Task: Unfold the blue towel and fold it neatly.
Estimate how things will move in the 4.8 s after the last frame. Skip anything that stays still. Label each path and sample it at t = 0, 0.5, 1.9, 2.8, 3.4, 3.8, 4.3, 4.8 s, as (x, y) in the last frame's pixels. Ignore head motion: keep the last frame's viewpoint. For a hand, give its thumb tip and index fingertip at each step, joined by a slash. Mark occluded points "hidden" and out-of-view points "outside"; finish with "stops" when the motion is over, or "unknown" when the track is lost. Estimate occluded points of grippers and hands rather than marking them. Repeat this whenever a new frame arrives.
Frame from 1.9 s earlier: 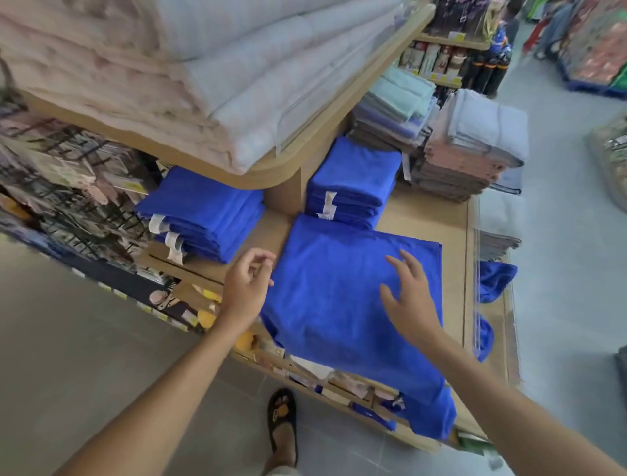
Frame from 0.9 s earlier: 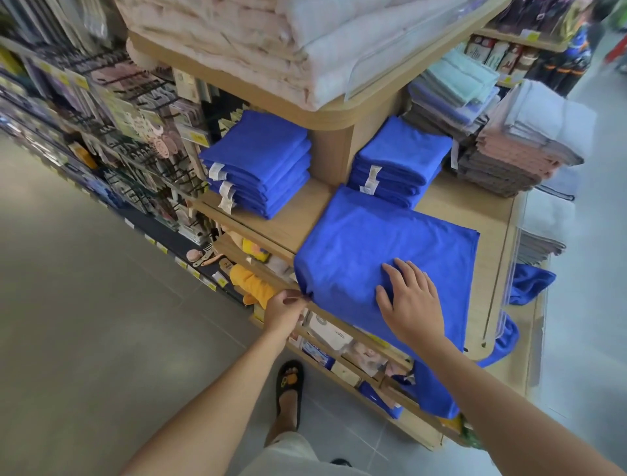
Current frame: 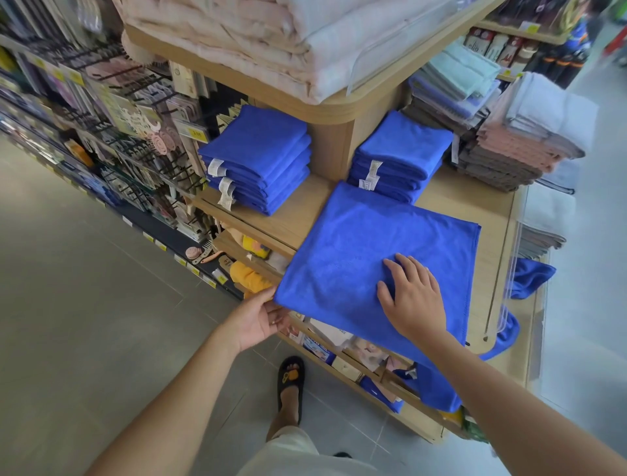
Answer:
blue towel: (382, 265) (382, 268) (383, 267) (389, 265) (384, 271) (391, 249) (403, 233) (399, 265)
left hand: (281, 287)/(287, 294) (260, 299)/(261, 292) (306, 273)/(311, 271) (353, 251)/(350, 224) (345, 193)/(337, 190) (338, 152)/(338, 151) (336, 147)/(336, 141) (297, 272)/(311, 271)
right hand: (383, 283)/(391, 263) (383, 282)/(392, 263) (384, 283)/(391, 263) (409, 267)/(429, 250) (469, 229)/(465, 228) (490, 192)/(491, 197) (512, 184)/(513, 184) (477, 318)/(480, 322)

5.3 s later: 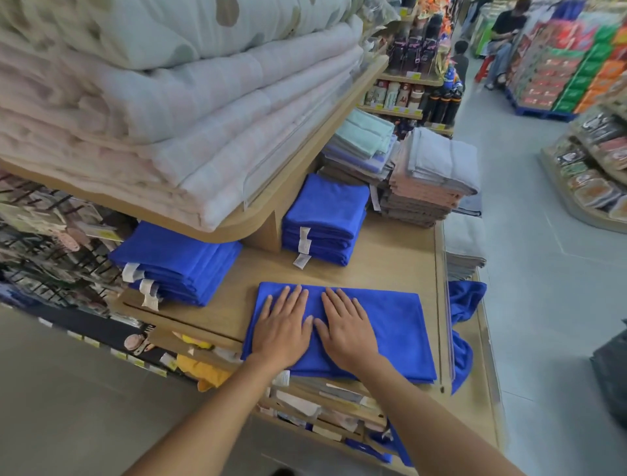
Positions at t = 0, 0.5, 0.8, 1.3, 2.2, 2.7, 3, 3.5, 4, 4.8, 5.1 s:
blue towel: (338, 332) (338, 332) (338, 332) (341, 319) (292, 312) (287, 312) (295, 312) (301, 312) (293, 303) (339, 176) (332, 192)
left hand: (308, 315)/(300, 287) (309, 318)/(303, 287) (317, 302)/(310, 273) (338, 308)/(333, 279) (267, 277)/(274, 269) (266, 275)/(269, 254) (291, 289)/(290, 266) (288, 290)/(291, 268) (281, 273)/(262, 253) (315, 188)/(316, 190) (310, 206)/(311, 206)
right hand: (318, 317)/(326, 294) (378, 328)/(403, 303) (384, 314)/(409, 296) (406, 321)/(414, 320) (289, 276)/(299, 263) (301, 287)/(302, 274) (299, 299)/(314, 276) (324, 294)/(336, 283) (310, 290)/(312, 287) (354, 177)/(358, 183) (348, 204)/(353, 201)

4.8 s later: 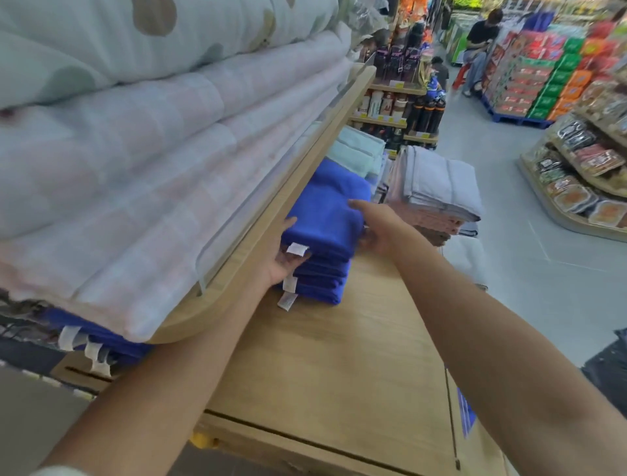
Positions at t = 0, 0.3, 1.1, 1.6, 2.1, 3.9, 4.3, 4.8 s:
blue towel: (328, 208) (319, 223) (319, 229) stops
blue towel: (466, 412) (466, 412) (466, 412) (499, 383) hidden outside outside outside
left hand: (299, 222)/(301, 224) (295, 240)/(296, 240) (387, 359)/(390, 330) (389, 358)/(391, 327) (415, 376)/(419, 369) (341, 395)/(348, 410) (329, 414)/(343, 413) (316, 395)/(321, 381)
right hand: (344, 207)/(350, 213) (338, 235)/(343, 230) (471, 348)/(465, 334) (443, 406)/(444, 410) (567, 356)/(568, 356) (434, 258)/(444, 223) (362, 418)/(363, 451) (427, 398)/(413, 409)

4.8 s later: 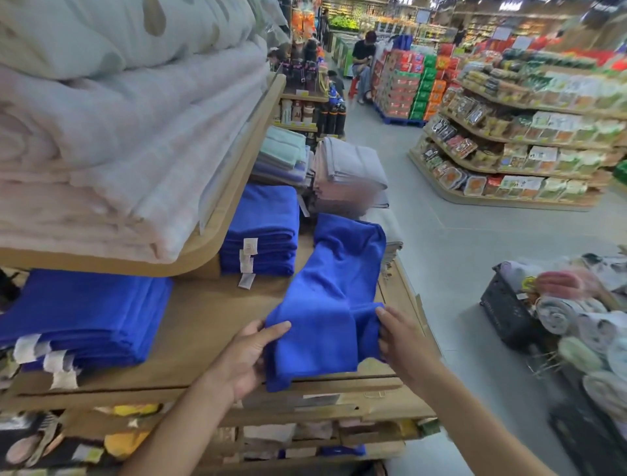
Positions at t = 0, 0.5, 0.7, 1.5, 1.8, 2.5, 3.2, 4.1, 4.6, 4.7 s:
blue towel: (331, 299) (337, 317) (336, 315) (341, 328) (360, 343) (337, 339) (334, 343) (326, 362) (347, 346) (352, 337)
left hand: (293, 331)/(294, 324) (287, 376)/(297, 373) (292, 363)/(298, 362) (298, 278)/(312, 280) (279, 280)/(296, 279) (171, 305)/(188, 299) (243, 277)/(242, 286) (286, 321)/(302, 292) (324, 268)/(321, 263) (325, 250)/(327, 252)
right hand: (374, 310)/(367, 324) (325, 398)/(331, 368) (294, 386)/(293, 372) (340, 395)/(337, 406) (403, 343)/(398, 357) (440, 306)/(429, 303) (417, 326)/(416, 321) (306, 285)/(303, 272) (320, 262)/(323, 256) (328, 245)/(342, 243)

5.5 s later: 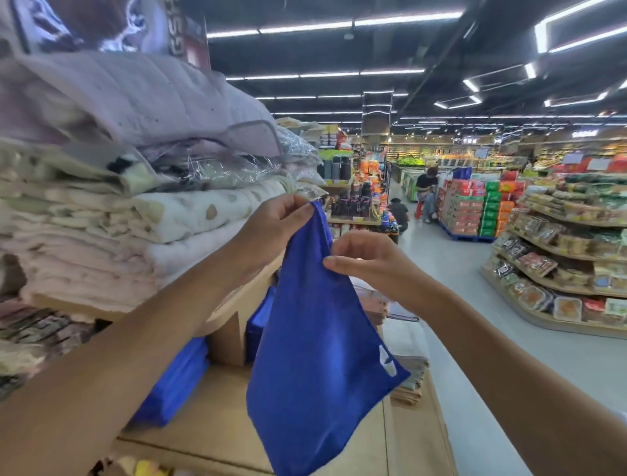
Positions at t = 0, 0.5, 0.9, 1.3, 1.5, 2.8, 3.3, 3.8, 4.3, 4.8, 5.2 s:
blue towel: (313, 348) (307, 336) (299, 312) (329, 322) (327, 345) (297, 459) (301, 445) (290, 440) (287, 454) (288, 450) (288, 446)
left hand: (309, 206)/(316, 217) (299, 177)/(307, 183) (259, 163)/(266, 169) (215, 227)/(219, 232) (198, 254)/(204, 259) (208, 390)/(210, 394) (237, 357)/(240, 353) outside outside outside (225, 436)/(216, 435)
right hand: (323, 260)/(330, 262) (330, 303)/(337, 306) (377, 317)/(381, 334) (426, 280)/(425, 265) (434, 288)/(425, 290) (369, 404)/(369, 410) (352, 374)/(358, 372) (300, 451)/(307, 428) stops

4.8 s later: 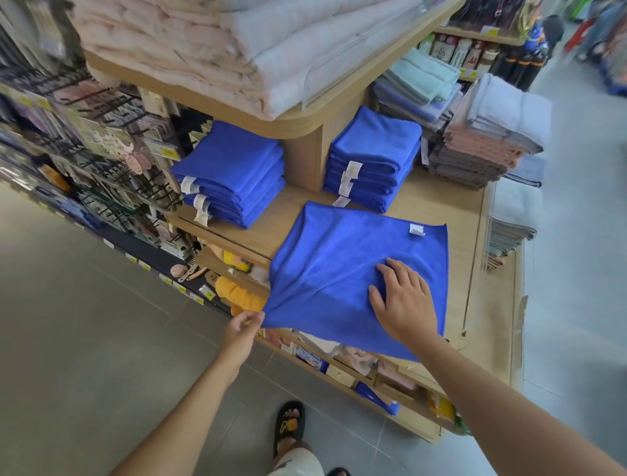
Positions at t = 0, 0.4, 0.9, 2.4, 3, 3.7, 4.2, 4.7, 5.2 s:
blue towel: (358, 277) (358, 274) (358, 274) (361, 277) (367, 246) (349, 267) (348, 275) (348, 275) (364, 261)
left hand: (264, 312)/(265, 319) (301, 252)/(293, 249) (284, 219)/(289, 195) (323, 208)/(313, 199) (308, 160)/(306, 165) (259, 246)/(274, 243) (338, 248)/(343, 230) (330, 261)/(333, 234) (357, 258)/(358, 231)
right hand: (374, 286)/(383, 268) (374, 286)/(383, 269) (373, 285)/(382, 269) (444, 245)/(448, 250) (475, 179)/(473, 185) (423, 316)/(420, 311) (353, 261)/(368, 241) (389, 283)/(429, 269) (413, 268)/(457, 274)

